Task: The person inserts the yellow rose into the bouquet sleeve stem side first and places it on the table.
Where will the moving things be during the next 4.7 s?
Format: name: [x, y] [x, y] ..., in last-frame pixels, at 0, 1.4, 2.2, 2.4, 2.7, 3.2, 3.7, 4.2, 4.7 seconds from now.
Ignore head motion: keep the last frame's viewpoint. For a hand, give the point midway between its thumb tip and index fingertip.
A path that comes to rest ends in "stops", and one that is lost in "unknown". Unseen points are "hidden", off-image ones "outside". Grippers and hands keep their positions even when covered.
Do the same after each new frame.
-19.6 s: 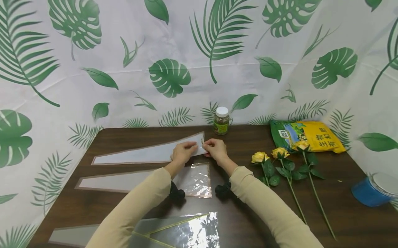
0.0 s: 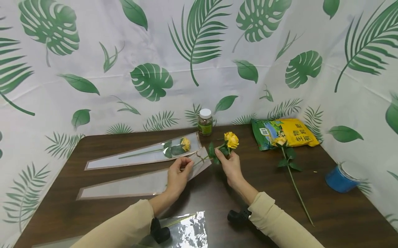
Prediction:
pale pink bouquet sleeve: [147, 183] [148, 178] [150, 174] [150, 174] [149, 173] [146, 176] [143, 178] [146, 175] [146, 175]
clear bouquet sleeve with gold lines: [174, 234] [174, 234] [174, 234] [174, 234] [174, 234] [174, 234] [174, 234] [140, 215] hidden
yellow rose: [204, 159] [193, 166] [176, 169] [172, 170] [165, 172] [156, 176] [155, 177] [157, 173] [157, 173]
left hand: [194, 162] [195, 161] [195, 161] [195, 160] [196, 160] [189, 162] [180, 170] [186, 225] unknown
right hand: [218, 149] [219, 150] [214, 156] [213, 160] [209, 161] [208, 168] [211, 174] [222, 199] unknown

